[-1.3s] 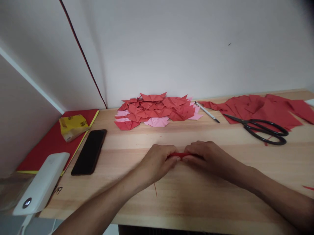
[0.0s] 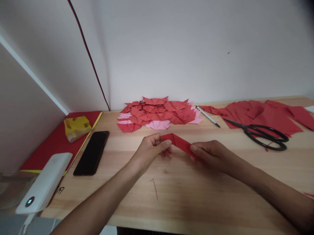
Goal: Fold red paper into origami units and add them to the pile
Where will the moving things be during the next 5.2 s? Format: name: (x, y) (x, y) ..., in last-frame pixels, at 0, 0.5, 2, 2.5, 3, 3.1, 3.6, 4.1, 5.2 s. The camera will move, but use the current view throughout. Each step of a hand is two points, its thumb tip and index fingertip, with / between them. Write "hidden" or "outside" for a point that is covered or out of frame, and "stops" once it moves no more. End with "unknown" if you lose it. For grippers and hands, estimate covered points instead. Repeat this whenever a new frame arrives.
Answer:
folded red paper: (180, 143) (177, 145) (179, 151) (182, 153) (185, 153) (185, 152) (185, 155) (185, 155) (185, 160)
left hand: (172, 142)/(171, 145) (180, 147)/(179, 148) (175, 147)/(176, 144) (179, 149)/(182, 151) (183, 155)/(184, 151) (183, 155)/(185, 153) (183, 154)/(185, 156) (179, 155)/(183, 155) (179, 160)/(187, 158)
right hand: (190, 147)/(196, 162) (186, 152)/(195, 168) (190, 151)/(184, 147) (189, 148)/(186, 151) (189, 150)/(186, 153) (188, 151)/(184, 153) (189, 156)/(183, 160) (189, 155)/(183, 161) (189, 154)/(193, 165)

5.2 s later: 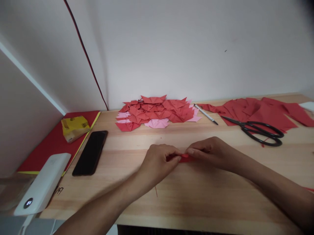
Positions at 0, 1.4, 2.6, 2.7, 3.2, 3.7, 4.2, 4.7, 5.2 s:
folded red paper: (184, 157) (184, 158) (186, 159) (186, 159) (187, 160) (188, 162) (186, 161) (183, 155) (180, 152)
left hand: (178, 158)/(186, 156) (178, 157)/(186, 156) (184, 157)/(183, 155) (183, 157)/(183, 155) (181, 157)/(186, 158) (179, 160)/(185, 161) (181, 158)/(185, 160) (179, 155)/(183, 156) (177, 148)/(175, 151)

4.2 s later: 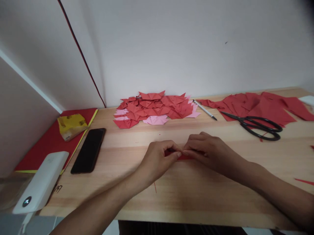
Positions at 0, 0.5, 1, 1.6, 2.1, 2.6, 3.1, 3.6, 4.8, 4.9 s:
folded red paper: (184, 157) (181, 152) (178, 148) (174, 144) (174, 145) (173, 144) stops
left hand: (180, 154)/(184, 156) (178, 151)/(182, 152) (175, 144)/(174, 148) (173, 147)/(173, 149) (171, 147)/(170, 150) (171, 145)/(170, 149) (169, 146)/(169, 149) (170, 145)/(169, 148) (167, 145)/(164, 148) (167, 145)/(164, 148)
right hand: (185, 151)/(188, 157) (185, 148)/(185, 152) (182, 144)/(183, 149) (178, 145)/(180, 149) (176, 143)/(180, 147) (177, 143)/(180, 147) stops

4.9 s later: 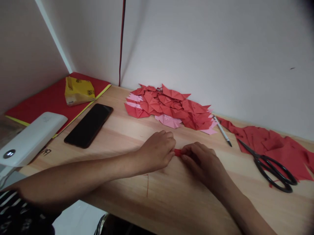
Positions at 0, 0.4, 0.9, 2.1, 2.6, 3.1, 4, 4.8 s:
left hand: (173, 151)/(170, 153) (175, 152)/(173, 152) (171, 161)/(172, 160) (170, 163)/(171, 161) (163, 161)/(166, 163) (157, 158)/(160, 162) stops

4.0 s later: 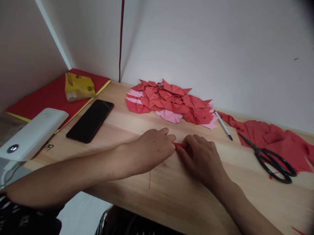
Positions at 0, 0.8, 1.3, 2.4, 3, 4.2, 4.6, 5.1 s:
left hand: (160, 151)/(163, 156) (160, 151)/(162, 157) (159, 152)/(162, 158) (159, 152)/(163, 157) (173, 147)/(174, 150) (169, 152)/(172, 153) (163, 152)/(166, 155) (168, 153)/(166, 154)
right hand: (180, 147)/(185, 150) (186, 149)/(186, 150) (185, 149)/(186, 150) (185, 149)/(185, 150) (190, 150)/(190, 152) (188, 149)/(183, 147) (188, 158)/(181, 155) (183, 164)/(176, 150)

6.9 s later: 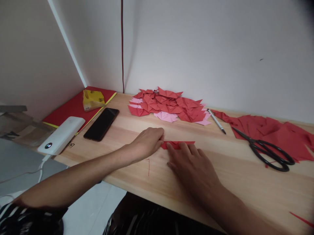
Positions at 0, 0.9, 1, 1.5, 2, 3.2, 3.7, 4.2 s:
left hand: (160, 141)/(161, 142) (172, 139)/(174, 142) (173, 140)/(176, 141) (174, 139)/(174, 141) (175, 140)/(175, 142) (176, 141)/(175, 146) (172, 145)/(172, 149) (172, 146)/(171, 150)
right hand: (174, 161)/(169, 144) (176, 163)/(174, 146) (177, 163)/(174, 146) (178, 162)/(173, 146) (179, 160)/(174, 147) (179, 161)/(175, 148) (181, 159)/(177, 149) (191, 153)/(178, 146)

